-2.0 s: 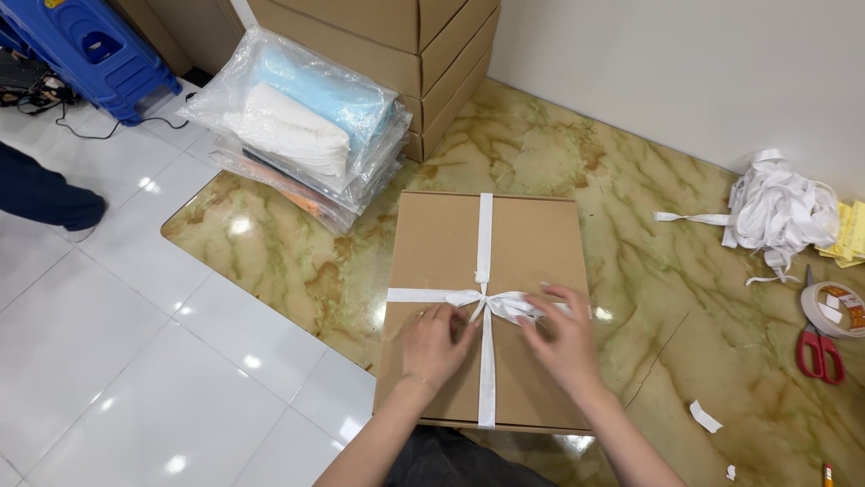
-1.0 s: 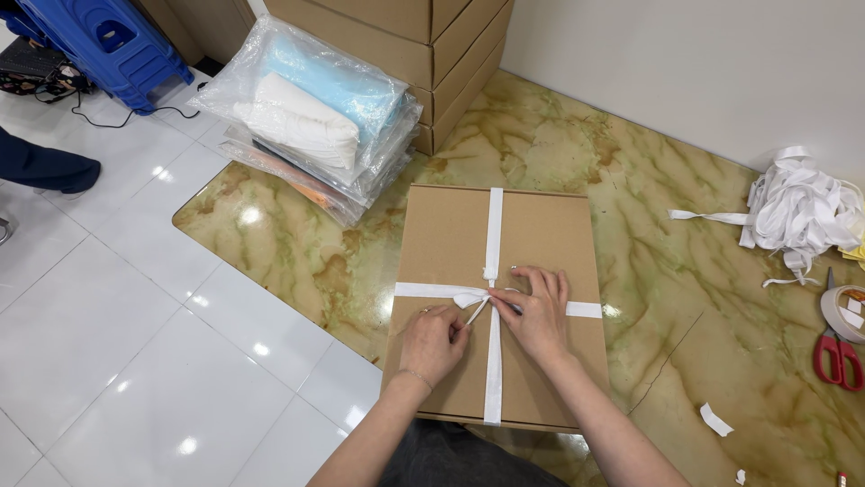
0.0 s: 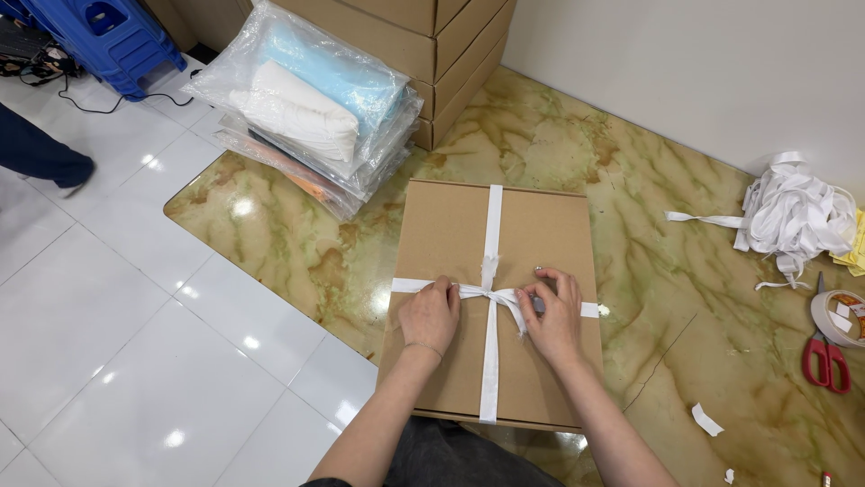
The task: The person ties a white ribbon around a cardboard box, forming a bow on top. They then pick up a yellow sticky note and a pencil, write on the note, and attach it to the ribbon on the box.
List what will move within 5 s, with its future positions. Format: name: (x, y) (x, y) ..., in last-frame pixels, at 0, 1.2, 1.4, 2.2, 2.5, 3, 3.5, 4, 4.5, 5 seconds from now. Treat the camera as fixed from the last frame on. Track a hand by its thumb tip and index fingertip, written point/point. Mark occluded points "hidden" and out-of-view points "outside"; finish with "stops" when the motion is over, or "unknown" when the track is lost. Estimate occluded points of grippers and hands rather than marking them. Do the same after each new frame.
flat brown cardboard box: (492, 300) (492, 300) (492, 300) (492, 300) (492, 300) (492, 300) (492, 300) (498, 293) (522, 251) (520, 251)
white ribbon with bow: (489, 294) (492, 294) (491, 294) (489, 291) (492, 292) (493, 292) (492, 292) (494, 285) (516, 242) (516, 241)
left hand: (456, 289)/(448, 298) (484, 291)/(479, 288) (483, 292)/(480, 289) (491, 328)/(469, 330) (447, 318)/(433, 314) (498, 321)/(488, 288) (479, 326)/(467, 287) (389, 334)/(397, 340) (409, 266)/(413, 272) (402, 262)/(410, 271)
right hand: (520, 292)/(528, 299) (485, 324)/(486, 323) (485, 326)/(487, 327) (509, 333)/(519, 330) (527, 337)/(539, 329) (510, 305)/(507, 282) (529, 319)/(529, 288) (608, 368)/(592, 366) (613, 336)/(604, 332) (610, 334)/(599, 338)

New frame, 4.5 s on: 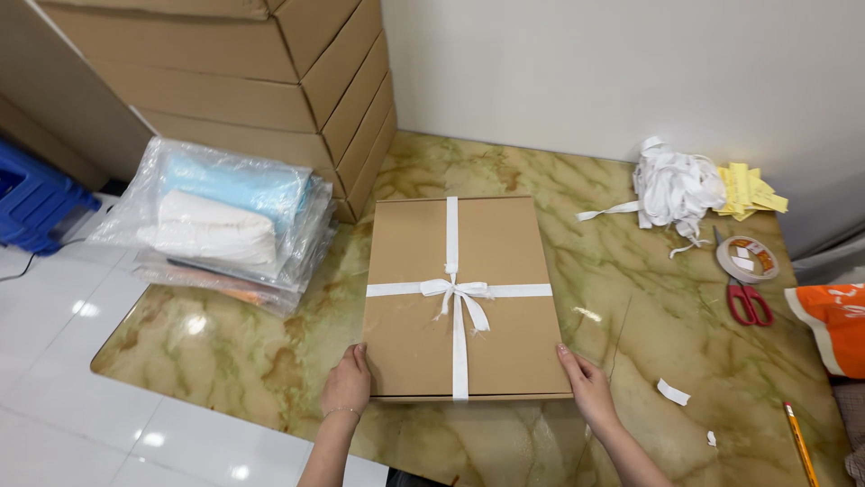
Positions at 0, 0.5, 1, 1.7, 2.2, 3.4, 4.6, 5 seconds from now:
flat brown cardboard box: (461, 295) (458, 296) (440, 278) (436, 266) (434, 268) (439, 320) stops
white ribbon with bow: (453, 288) (452, 289) (451, 268) (453, 260) (451, 263) (459, 314) (451, 311) (453, 309)
left hand: (357, 347)/(364, 350) (349, 345)/(362, 350) (323, 321)/(321, 318) (407, 341)/(404, 346) (387, 342)/(389, 354) (421, 300)/(421, 296) (409, 304)/(422, 296) (393, 321)/(418, 299)
right hand: (560, 350)/(555, 347) (555, 350)/(552, 355) (505, 344)/(513, 353) (484, 338)/(485, 341) (480, 340)/(482, 342) (496, 391)/(489, 387) stops

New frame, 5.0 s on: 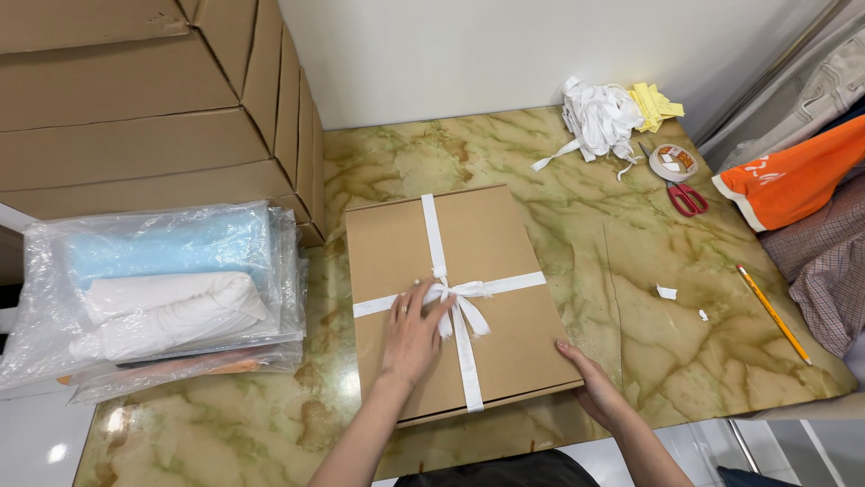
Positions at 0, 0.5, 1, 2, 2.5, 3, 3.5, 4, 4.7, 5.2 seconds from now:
flat brown cardboard box: (454, 300) (455, 295) (445, 294) (358, 291) stops
yellow sticky note: hidden hidden hidden hidden (647, 102) (660, 122) (690, 245) (729, 280) (690, 260) (632, 267)
yellow pencil: (774, 314) (774, 314) (774, 314) (774, 314) (774, 314) (774, 314) (774, 314) (774, 314) (793, 279) (767, 235)
left hand: (432, 324)/(451, 294) (422, 374)/(425, 344) (365, 385)/(347, 365) (551, 244)/(532, 204) (551, 217)/(558, 200) (596, 209)/(575, 197) (696, 231)/(690, 230) (688, 266)/(683, 276) (673, 257)/(667, 261) (608, 259)/(614, 270)
right hand: (561, 344)/(546, 342) (560, 345)/(548, 342) (549, 337)/(545, 337) (669, 161)/(662, 166) (648, 114)/(659, 122) (673, 135)/(677, 134) (699, 252)/(694, 255) (759, 292)/(750, 280) (778, 313)/(794, 310) (710, 275)/(718, 279)

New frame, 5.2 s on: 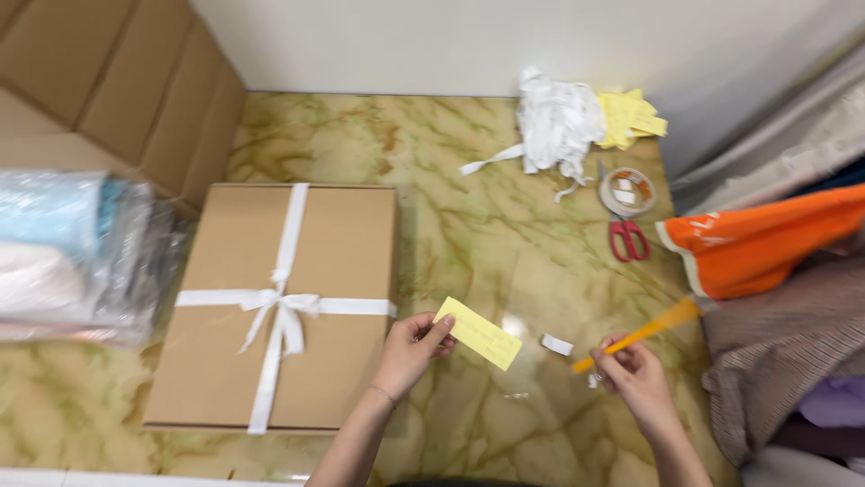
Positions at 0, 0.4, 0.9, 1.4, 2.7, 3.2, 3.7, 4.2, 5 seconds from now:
yellow sticky note: (478, 333) (374, 405) (331, 375) (303, 385) (329, 371) stops
yellow pencil: (638, 335) (420, 369) (379, 378) (356, 393) (337, 411) stops
left hand: (451, 318)/(460, 330) (360, 369)/(357, 372) (308, 404)/(308, 386) (286, 385)/(280, 374) (299, 379)/(287, 376) stops
right hand: (595, 352)/(602, 359) (379, 344)/(384, 338) (353, 330)/(374, 333) (338, 348)/(327, 348) (305, 379)/(322, 403) (303, 377)/(321, 403) (310, 373)/(326, 401) stops

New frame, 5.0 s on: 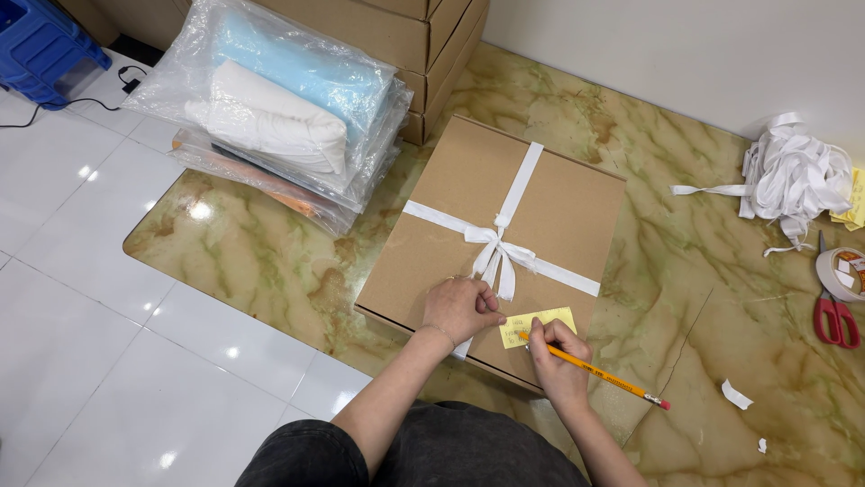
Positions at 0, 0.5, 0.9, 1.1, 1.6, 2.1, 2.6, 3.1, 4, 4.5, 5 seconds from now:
yellow pencil: (593, 371) (607, 369) (608, 370) (609, 370) (605, 370) (606, 370) (611, 373) (614, 373) (620, 376) (603, 366) (606, 368)
left hand: (504, 322)/(491, 313) (504, 322)/(492, 313) (504, 322)/(491, 313) (504, 322)/(492, 313) (504, 323)/(492, 313) (503, 322)/(492, 313) (502, 320)/(492, 312) (503, 321)/(492, 312) (524, 316)/(499, 310) stops
right hand: (537, 323)/(551, 355) (545, 320)/(552, 353) (545, 321)/(555, 354) (549, 319)/(557, 353) (547, 321)/(557, 354) (551, 322)/(561, 355) (556, 321)/(562, 355) (560, 323)/(568, 356) (562, 313)/(565, 346) (545, 317)/(548, 347) (549, 317)/(554, 349)

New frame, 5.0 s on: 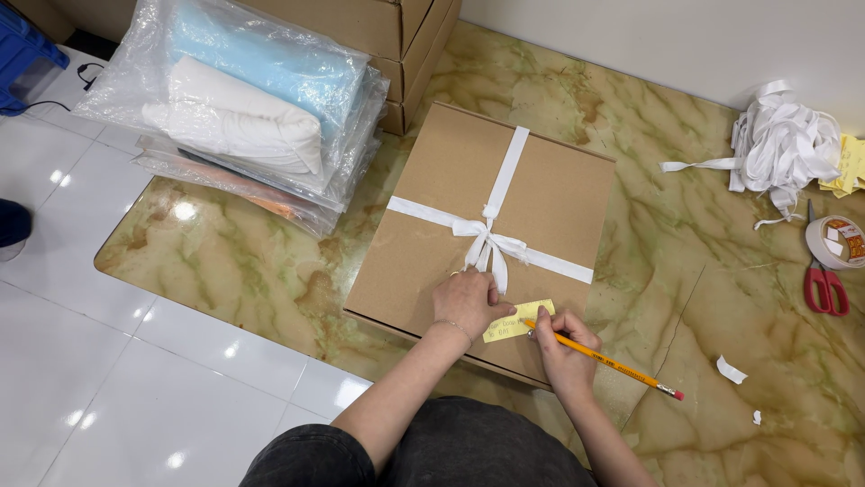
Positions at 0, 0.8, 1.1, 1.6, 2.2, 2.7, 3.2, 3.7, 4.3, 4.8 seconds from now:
yellow pencil: (603, 360) (609, 361) (608, 360) (615, 363) (616, 363) (616, 365) (616, 367) (581, 371) stops
right hand: (543, 310)/(550, 343) (550, 313)/(558, 346) (549, 311)/(557, 344) (559, 309)/(560, 342) (560, 313)/(564, 346) (563, 314)/(569, 346) (564, 320)/(576, 346) (512, 326)/(524, 348) (507, 329)/(524, 354) (515, 327)/(529, 356)

